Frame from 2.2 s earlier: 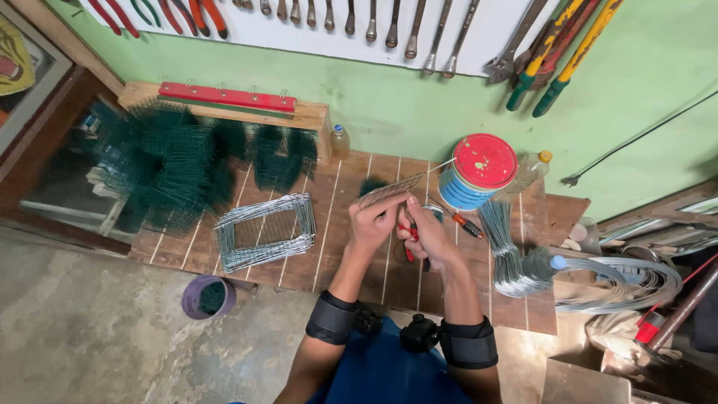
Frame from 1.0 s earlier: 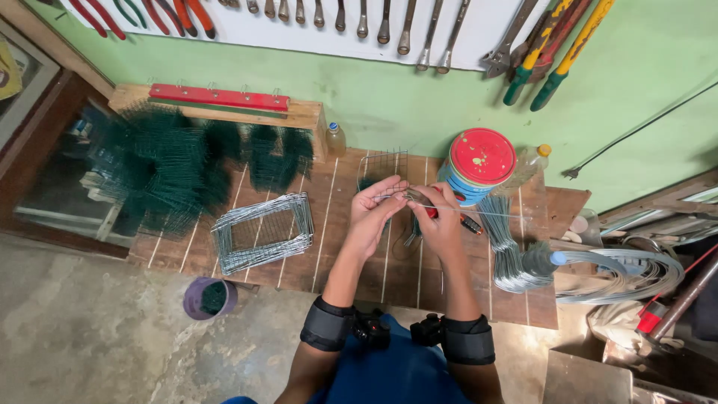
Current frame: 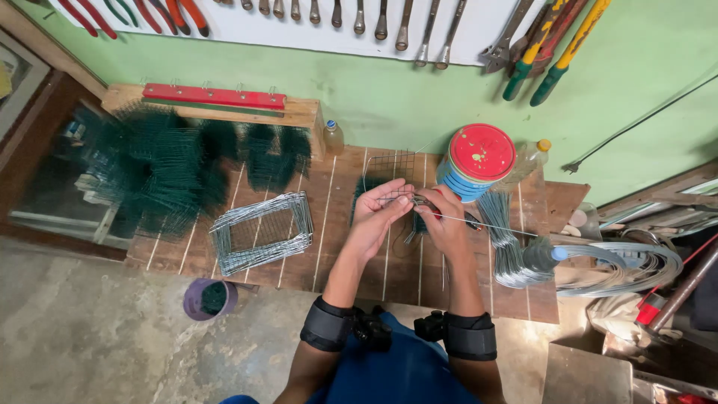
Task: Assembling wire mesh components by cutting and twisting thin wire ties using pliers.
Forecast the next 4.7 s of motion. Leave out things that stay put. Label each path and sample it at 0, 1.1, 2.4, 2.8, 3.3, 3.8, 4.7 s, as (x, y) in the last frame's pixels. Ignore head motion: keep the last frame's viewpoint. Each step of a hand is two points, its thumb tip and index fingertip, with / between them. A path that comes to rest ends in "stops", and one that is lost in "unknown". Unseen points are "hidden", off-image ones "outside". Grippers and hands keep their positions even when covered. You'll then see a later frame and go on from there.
red-handled pliers: (430, 206) (420, 213) (421, 202) (409, 208) (400, 217) (386, 225) (392, 232)
bent wire frame with mesh panel: (389, 175) (377, 181) (385, 188) (370, 197) (356, 195) (344, 187) (344, 182)
left hand: (402, 200)/(404, 181) (401, 200)/(399, 185) (386, 206)/(392, 190) (374, 215)/(380, 199) (366, 218)/(370, 199) (364, 211)/(367, 198) (352, 217)/(340, 179)
right hand: (416, 208)/(420, 193) (411, 205)/(414, 210) (406, 219)/(409, 198) (393, 226)/(397, 206) (381, 226)/(392, 212) (376, 217)/(381, 221) (384, 211)/(376, 208)

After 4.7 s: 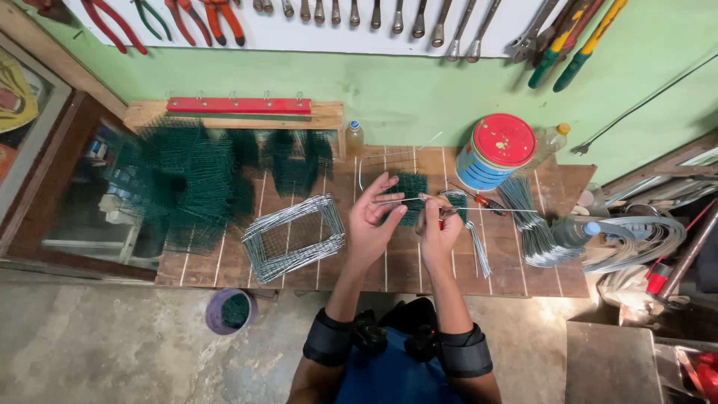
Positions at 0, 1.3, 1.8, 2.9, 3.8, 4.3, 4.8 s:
red-handled pliers: (440, 221) (435, 218) (416, 220) (410, 226) (419, 219) stops
bent wire frame with mesh panel: (389, 176) (389, 179) (392, 178) (399, 181) (395, 182) (402, 188) (403, 193)
left hand: (403, 209)/(386, 174) (399, 203)/(396, 179) (401, 202)/(400, 178) (407, 205)/(406, 182) (401, 205)/(403, 184) (398, 211)/(402, 189) (398, 215)/(403, 193)
right hand: (431, 201)/(421, 199) (423, 211)/(417, 206) (415, 214)/(410, 217) (416, 213)/(411, 231) (409, 213)/(413, 220) (410, 218)/(414, 204) (407, 220)/(412, 212)

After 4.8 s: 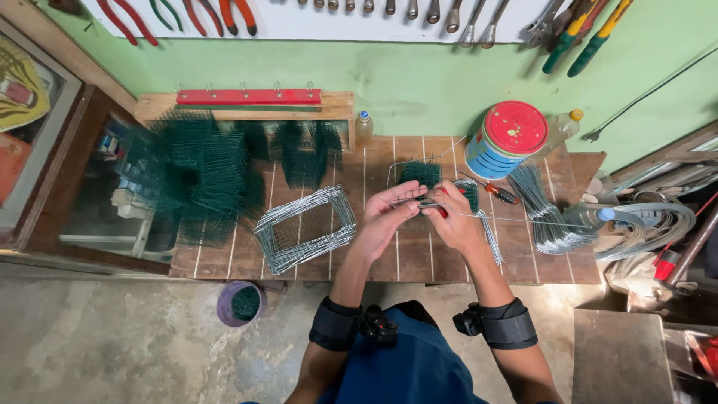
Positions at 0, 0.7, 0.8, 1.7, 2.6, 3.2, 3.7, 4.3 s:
red-handled pliers: (438, 206) (442, 216) (442, 217) (451, 206) (441, 214) (438, 206) (450, 193) (456, 201)
bent wire frame with mesh panel: (417, 183) (417, 185) (418, 185) (425, 186) (413, 185) (402, 178) (416, 198) (422, 178)
left hand: (413, 205)/(417, 183) (424, 209)/(426, 186) (426, 208)/(429, 187) (420, 211)/(419, 184) (419, 210)/(418, 191) (411, 204)/(405, 185) (394, 194)/(393, 192) (410, 199)/(406, 173)
right hand: (422, 210)/(427, 202) (429, 213)/(432, 216) (432, 213)/(434, 222) (433, 222)/(442, 210) (430, 213)/(436, 208) (423, 198)/(416, 198) (439, 182)/(433, 187) (444, 190)/(441, 200)

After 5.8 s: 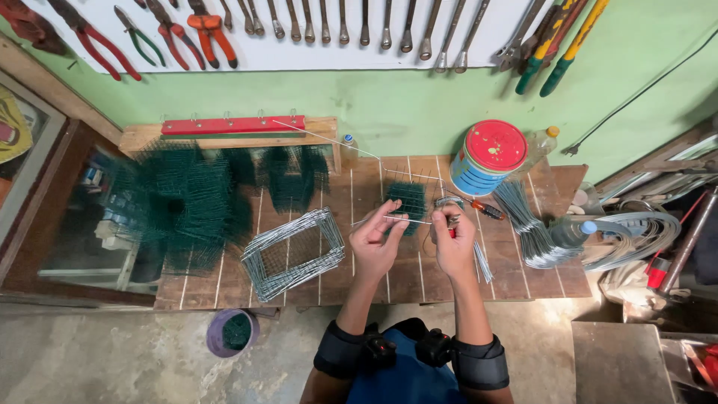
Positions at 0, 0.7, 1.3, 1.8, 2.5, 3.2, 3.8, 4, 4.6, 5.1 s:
red-handled pliers: (452, 228) (454, 232) (446, 231) (455, 220) (412, 235) (419, 232) (421, 234) (421, 235) (415, 239) (413, 246)
left hand: (403, 222)/(392, 200) (405, 220)/(403, 212) (401, 223)/(400, 206) (387, 228)/(389, 212) (398, 221)/(397, 197) (407, 221)/(405, 197) (410, 220)/(410, 199) (411, 221)/(413, 204) (405, 220)/(404, 201) (406, 220)/(406, 205)
right hand: (437, 213)/(436, 222) (436, 219)/(442, 228) (428, 219)/(434, 227) (441, 210)/(441, 219) (411, 237)/(409, 233) (420, 229)/(415, 230) (422, 229)/(417, 237) (423, 229)/(422, 244) (418, 230)/(414, 244) (418, 225)/(412, 245)

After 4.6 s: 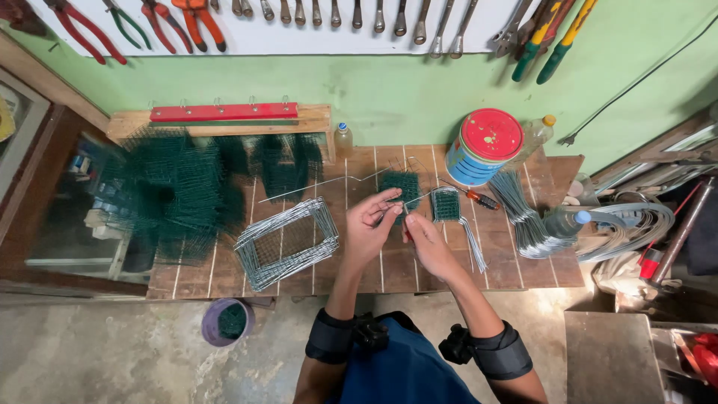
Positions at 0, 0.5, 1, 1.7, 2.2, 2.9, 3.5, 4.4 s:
red-handled pliers: (407, 228) (405, 235) (404, 235) (414, 215) (416, 220) (413, 221) (430, 216) (420, 224)
bent wire frame with mesh panel: (403, 185) (401, 186) (398, 187) (399, 190) (402, 190) (399, 184) (406, 199) (404, 202)
left hand: (397, 209)/(395, 190) (397, 209)/(398, 193) (393, 208)/(395, 193) (391, 216)/(392, 190) (392, 219)/(391, 192) (392, 212)/(387, 184) (397, 228)/(399, 198) (393, 234)/(395, 217)
right hand: (410, 219)/(406, 233) (410, 213)/(404, 234) (407, 215)/(402, 234) (404, 220)/(408, 212) (402, 220)/(407, 218) (403, 222)/(403, 213) (412, 234)/(414, 220) (406, 238)/(414, 227)

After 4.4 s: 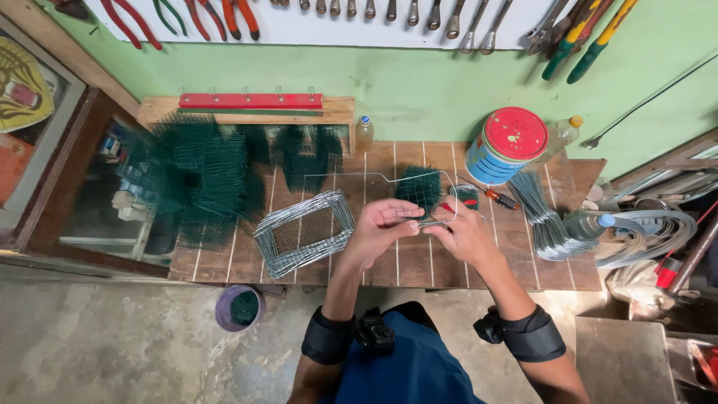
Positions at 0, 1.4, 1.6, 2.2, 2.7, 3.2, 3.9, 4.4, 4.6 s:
red-handled pliers: (441, 218) (424, 219) (431, 219) (455, 214) (468, 213) (486, 204) (494, 203) (483, 215) (477, 217)
bent wire frame with mesh panel: (426, 195) (407, 187) (413, 188) (423, 186) (428, 179) (448, 178) (454, 172) (442, 183) (440, 185)
left hand: (415, 226)/(417, 209) (399, 213)/(399, 189) (405, 213)/(405, 188) (412, 212)/(412, 191) (416, 204)/(417, 185) (440, 203)/(442, 181) (424, 186)/(415, 160) (413, 183)/(411, 168) (411, 183)/(408, 170)
right hand: (426, 231)/(434, 221) (409, 215)/(412, 208) (414, 217)/(424, 216) (438, 210)/(437, 206) (448, 209)/(454, 207) (466, 197)/(466, 203) (477, 192)/(473, 201) (464, 202)/(466, 210) (458, 206)/(464, 213)

